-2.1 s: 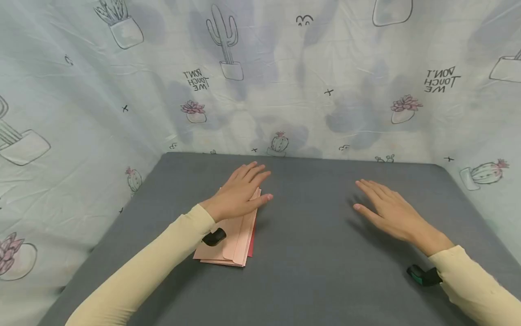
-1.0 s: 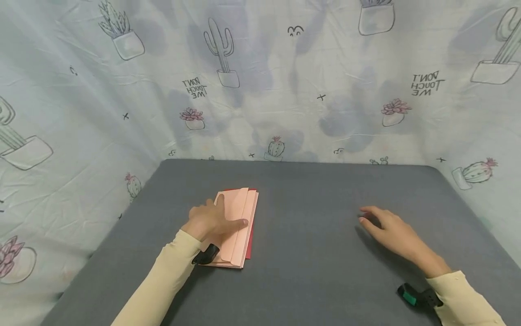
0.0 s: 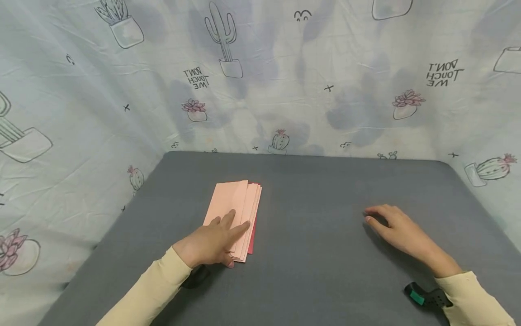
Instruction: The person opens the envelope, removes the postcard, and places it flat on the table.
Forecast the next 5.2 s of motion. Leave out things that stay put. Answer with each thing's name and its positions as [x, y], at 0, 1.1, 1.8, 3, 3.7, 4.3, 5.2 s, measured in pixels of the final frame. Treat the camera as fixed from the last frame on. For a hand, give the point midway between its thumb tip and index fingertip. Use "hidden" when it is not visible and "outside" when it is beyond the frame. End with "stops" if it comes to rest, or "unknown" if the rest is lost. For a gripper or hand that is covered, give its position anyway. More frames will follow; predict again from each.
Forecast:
stack of pink and red envelopes: [238, 220] [247, 184] [240, 182] stops
pink envelope: [226, 214] [232, 179] [233, 182] [230, 173] [260, 171] [292, 197] [309, 243]
left hand: [237, 245] [248, 182] [226, 174] [212, 164] [236, 159] [271, 185] [293, 229]

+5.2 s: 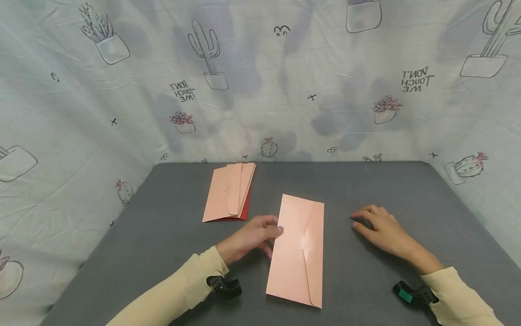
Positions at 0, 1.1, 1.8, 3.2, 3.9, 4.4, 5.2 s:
pink envelope: [298, 247] [293, 259] stops
left hand: [282, 234] [271, 239] [286, 274] [279, 269] stops
right hand: [351, 222] [352, 223] [351, 224] [290, 247] [290, 256] stops

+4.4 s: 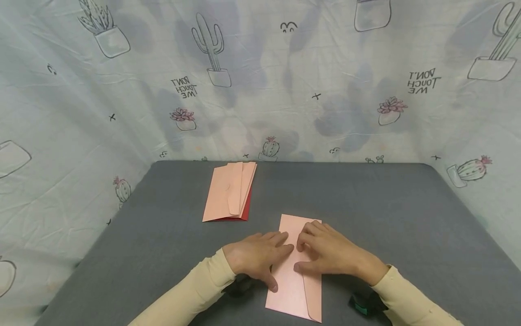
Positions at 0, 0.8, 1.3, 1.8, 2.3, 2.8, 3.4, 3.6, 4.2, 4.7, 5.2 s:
right hand: [298, 262] [297, 260] [301, 259] [303, 260] [306, 260] [312, 256] [322, 251] [323, 251] [321, 249] [318, 243] [322, 247]

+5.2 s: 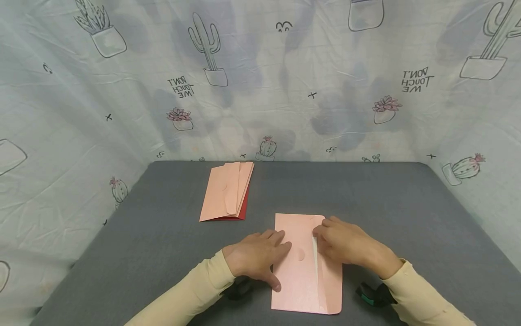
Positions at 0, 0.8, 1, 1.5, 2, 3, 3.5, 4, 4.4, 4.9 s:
left hand: [282, 272] [281, 267] [282, 267] [272, 263] [272, 264] [272, 264] [280, 268] stops
right hand: [319, 245] [314, 246] [315, 245] [313, 246] [316, 247] [308, 241] [306, 242] [306, 241] [305, 232] [307, 230]

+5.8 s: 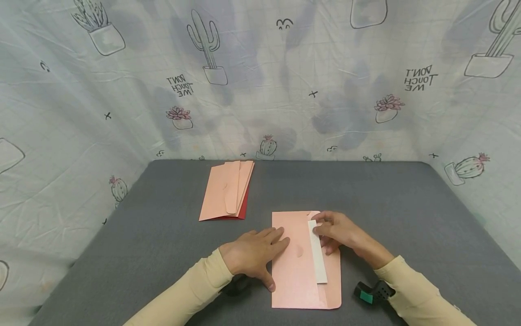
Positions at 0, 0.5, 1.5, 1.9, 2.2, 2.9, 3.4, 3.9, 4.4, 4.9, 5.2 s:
white postcard: [317, 252] [318, 251] [319, 248] [320, 247] [321, 246] [324, 245] [327, 244] [329, 244] [330, 242] stops
right hand: [310, 227] [312, 226] [316, 225] [317, 223] [318, 223] [322, 221] [324, 220] [327, 218] [330, 216] stops

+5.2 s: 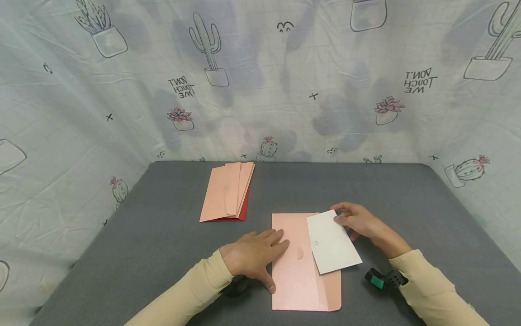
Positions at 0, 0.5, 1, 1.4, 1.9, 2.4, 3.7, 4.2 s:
white postcard: [333, 241] [337, 237] [336, 232] [341, 225] [352, 217] [359, 212] [376, 204] [377, 206]
right hand: [332, 216] [337, 211] [339, 207] [346, 201] [361, 197] [371, 193] [391, 186] [393, 188]

